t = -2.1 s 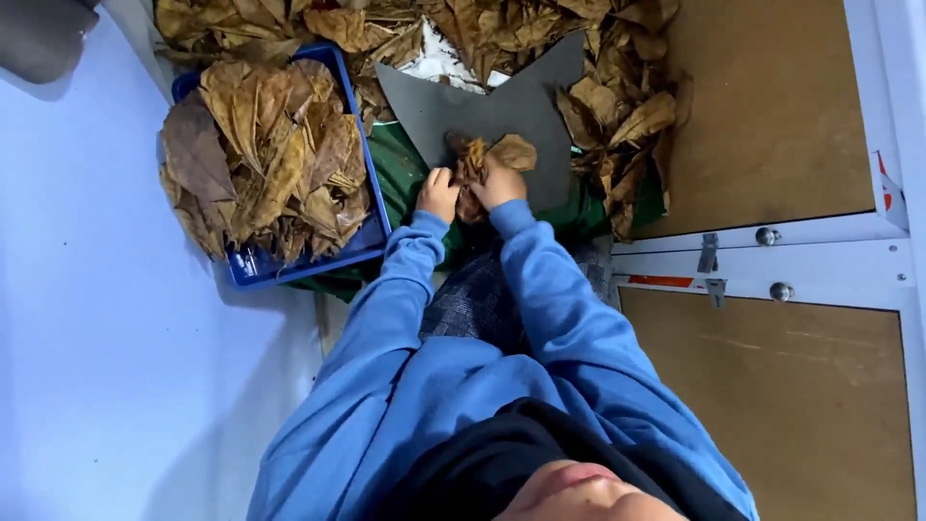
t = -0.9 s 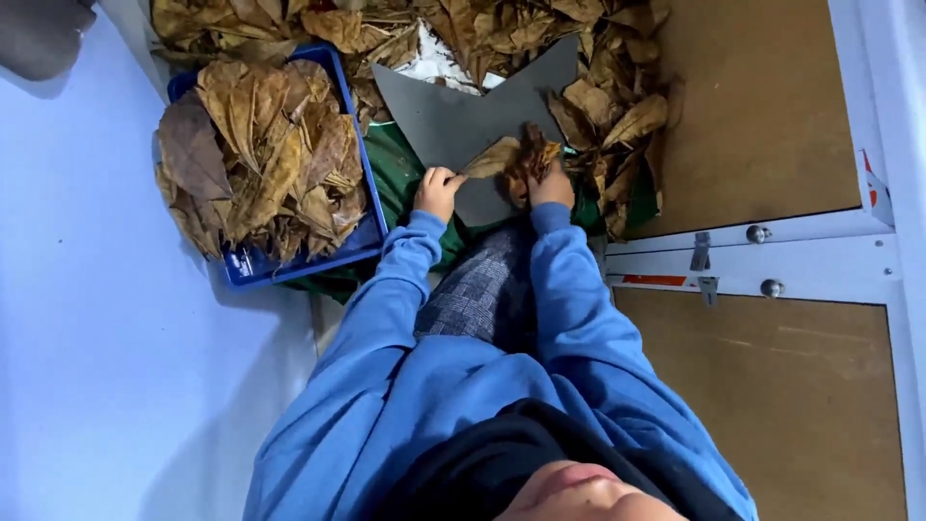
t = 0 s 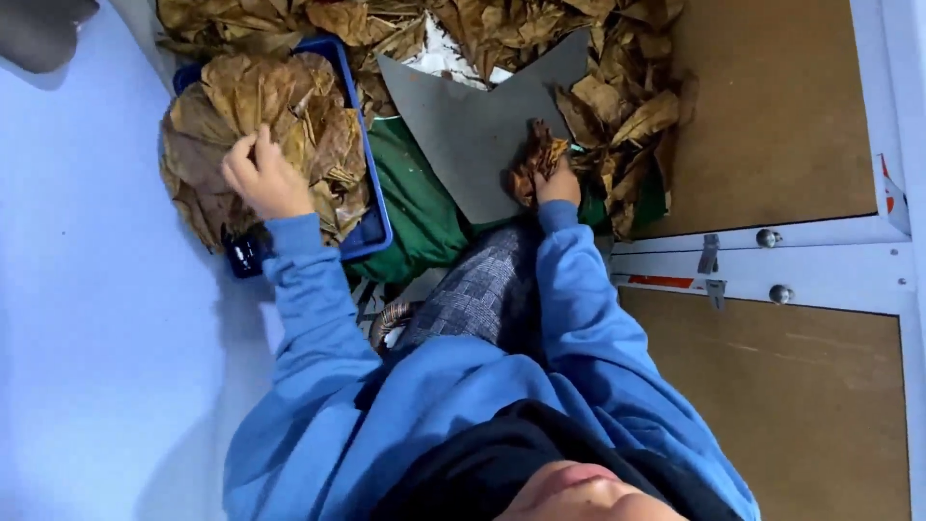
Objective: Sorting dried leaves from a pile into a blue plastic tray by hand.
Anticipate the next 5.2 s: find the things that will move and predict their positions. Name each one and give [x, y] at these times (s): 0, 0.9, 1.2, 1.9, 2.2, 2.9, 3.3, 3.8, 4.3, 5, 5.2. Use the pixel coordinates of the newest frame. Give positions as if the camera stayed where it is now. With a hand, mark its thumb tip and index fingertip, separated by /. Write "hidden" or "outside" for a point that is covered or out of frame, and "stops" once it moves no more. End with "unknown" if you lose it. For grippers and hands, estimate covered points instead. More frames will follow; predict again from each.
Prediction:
crumpled brown-stained rag: [537, 162] [534, 177] [534, 178] [507, 164] [491, 164] [472, 176] [538, 158] [481, 168] [541, 149] [533, 152] [519, 145]
small brown dried leaf: hidden [457, 44] [455, 23] [485, 161] [515, 147] [520, 160] [493, 165] [525, 158] [492, 163] stops
left hand: [271, 140]/[268, 124] [466, 63]/[455, 62] [452, 53]/[447, 52] [460, 180]/[457, 176] [461, 179]/[456, 174] [456, 183]/[456, 171] [461, 180]/[460, 173] stops
right hand: [538, 173]/[566, 157] [531, 194]/[555, 176] [534, 194]/[559, 173] [514, 171]/[533, 154] [498, 181]/[513, 163] [476, 191]/[488, 163] [540, 170]/[560, 156] [486, 182]/[499, 157] [543, 160]/[568, 141] [531, 168]/[552, 153] [522, 159]/[542, 142]

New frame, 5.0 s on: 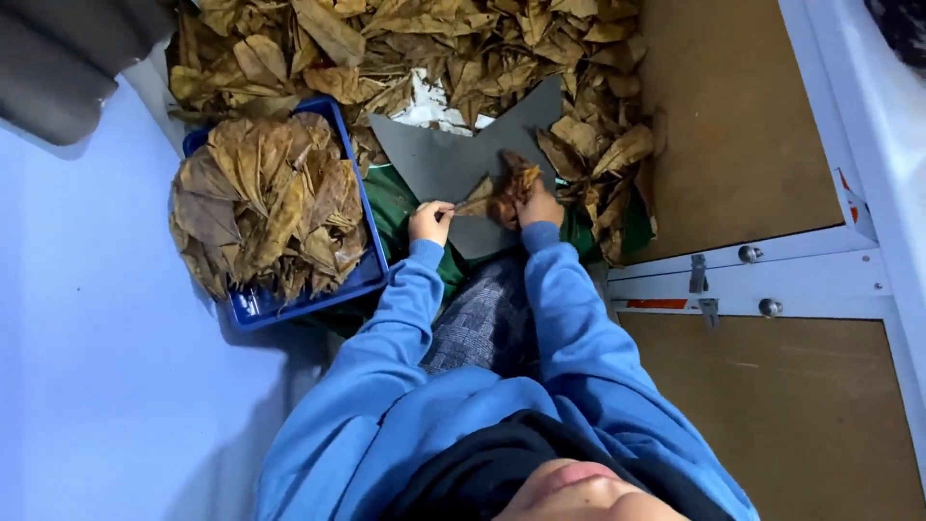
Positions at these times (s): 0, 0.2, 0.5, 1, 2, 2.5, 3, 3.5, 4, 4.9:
crumpled brown-stained rag: [517, 188] [502, 182] [468, 201] [513, 182] [485, 188] [528, 191] [585, 154] [472, 200] [530, 174] [521, 182]
small brown dried leaf: [480, 200] [475, 203] [512, 189] [478, 197] [463, 209] [482, 196] [478, 169] [509, 185] [482, 199] [481, 198]
right hand: [516, 203]/[535, 188] [507, 195]/[524, 178] [475, 212]/[485, 193] [516, 193]/[536, 178] [488, 197]/[499, 179] [530, 200]/[546, 192] [583, 170]/[609, 152] [479, 213]/[485, 191] [527, 184]/[546, 172] [522, 190]/[540, 174]

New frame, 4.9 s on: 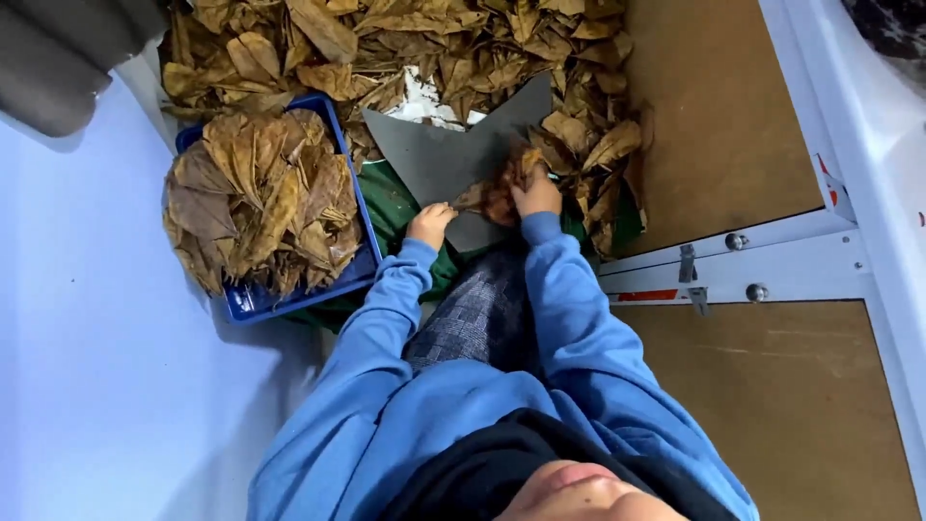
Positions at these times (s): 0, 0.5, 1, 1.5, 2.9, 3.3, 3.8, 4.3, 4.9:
crumpled brown-stained rag: [514, 179] [493, 188] [474, 184] [525, 185] [484, 202] [490, 214] [496, 229] [527, 195] [476, 194]
small brown dried leaf: [475, 197] [466, 201] [511, 184] [486, 193] [198, 156] stops
oval tan dried leaf: [567, 132] [567, 132] [567, 132] [567, 132] [567, 132] [567, 132] [572, 122] [482, 162] [491, 182]
left hand: [449, 214]/[457, 211] [449, 211]/[457, 212] [447, 209]/[450, 212] [449, 210]/[460, 206] [304, 188]/[297, 173] [544, 155]/[548, 155] [546, 127]/[555, 118] [459, 180]/[462, 152] [453, 211]/[453, 208]
right hand: [515, 188]/[533, 172] [499, 203]/[515, 191] [480, 196]/[490, 173] [526, 197]/[543, 189] [486, 216]/[507, 197] [491, 214]/[501, 209] [491, 225]/[503, 201] [526, 203]/[553, 195] [482, 213]/[491, 188]

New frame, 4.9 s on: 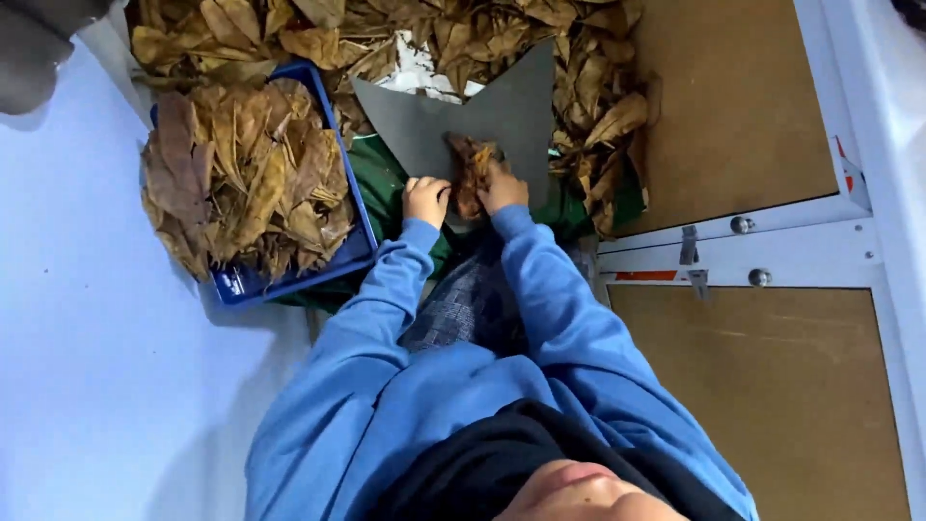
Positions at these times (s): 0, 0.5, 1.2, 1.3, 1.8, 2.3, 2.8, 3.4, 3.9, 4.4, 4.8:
crumpled brown-stained rag: [473, 171] [497, 141] [514, 156] [502, 149] [504, 165] [466, 171] [545, 164] [562, 150] [468, 172] [512, 138] [490, 164]
oval tan dried leaf: [489, 158] [475, 174] [482, 170] [475, 175] [477, 173] [502, 163] [488, 166] [485, 169] [488, 154] [481, 164] [468, 171]
right hand: [479, 191]/[489, 164] [495, 159]/[520, 132] [517, 171]/[537, 149] [503, 164]/[528, 138] [509, 184]/[522, 171] [471, 193]/[481, 174] [545, 165]/[570, 152] [566, 150]/[595, 140] [477, 189]/[486, 172] [514, 147]/[538, 126] [495, 181]/[509, 174]

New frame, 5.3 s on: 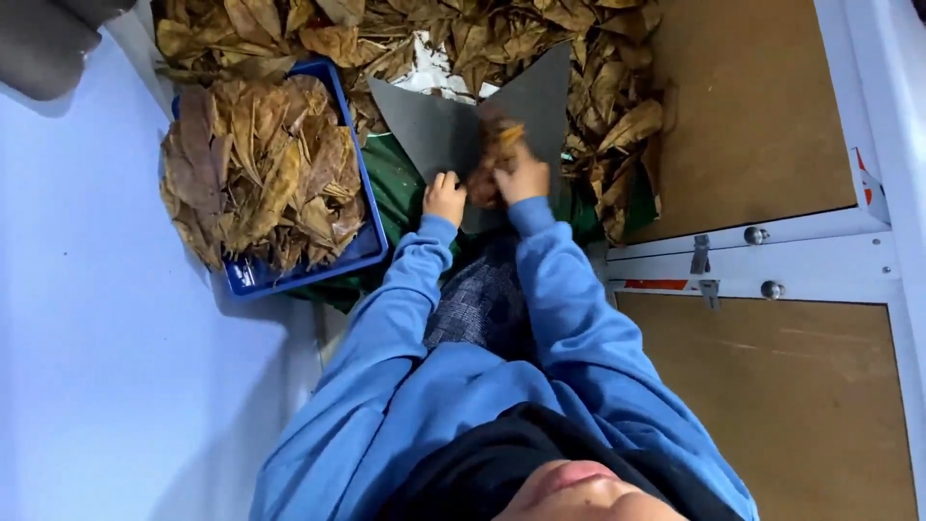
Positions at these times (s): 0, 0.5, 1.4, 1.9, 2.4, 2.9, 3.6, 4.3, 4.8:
crumpled brown-stained rag: [495, 153] [532, 164] [530, 165] [487, 172] [523, 165] [510, 167] [512, 174] [508, 172] [503, 174]
oval tan dried leaf: [479, 177] [495, 168] [493, 172] [511, 163] [490, 169] [484, 174] [247, 104] [183, 167] [183, 167]
left hand: [458, 187]/[457, 189] [465, 182]/[464, 182] [462, 186]/[467, 180] [462, 184]/[463, 183] [465, 184]/[467, 180] [464, 185]/[468, 181] [182, 171]/[187, 168] [383, 163]/[377, 143] [586, 175]/[587, 168]
right hand: [497, 172]/[511, 150] [534, 181]/[554, 164] [530, 179]/[552, 162] [491, 189]/[506, 169] [526, 171]/[546, 162] [515, 185]/[528, 175] [512, 188]/[531, 173] [508, 186]/[524, 179] [520, 179]/[541, 167]

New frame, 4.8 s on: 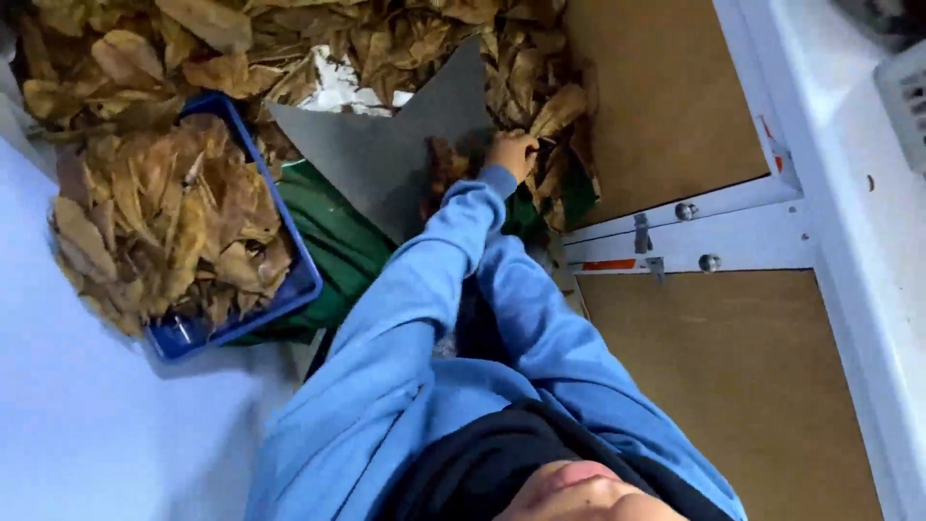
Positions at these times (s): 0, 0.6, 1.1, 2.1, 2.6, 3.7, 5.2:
crumpled brown-stained rag: [446, 171] [464, 161] [478, 153] [400, 176] [459, 149] [408, 177] [498, 144]
long golden dried leaf: [558, 110] [514, 68] [422, 161] [432, 160] [415, 171] [433, 156] [385, 111]
left hand: [534, 153]/[535, 146] [488, 122]/[488, 114] [397, 188]/[400, 178] [389, 196]/[391, 184] [396, 192]/[394, 187] [396, 196]/[394, 184] [388, 134]/[388, 130]
right hand: [463, 174]/[483, 156] [452, 191]/[468, 167] [474, 160]/[498, 140] [408, 192]/[415, 175] [461, 152]/[477, 141] [415, 193]/[423, 177] [499, 137]/[524, 129]

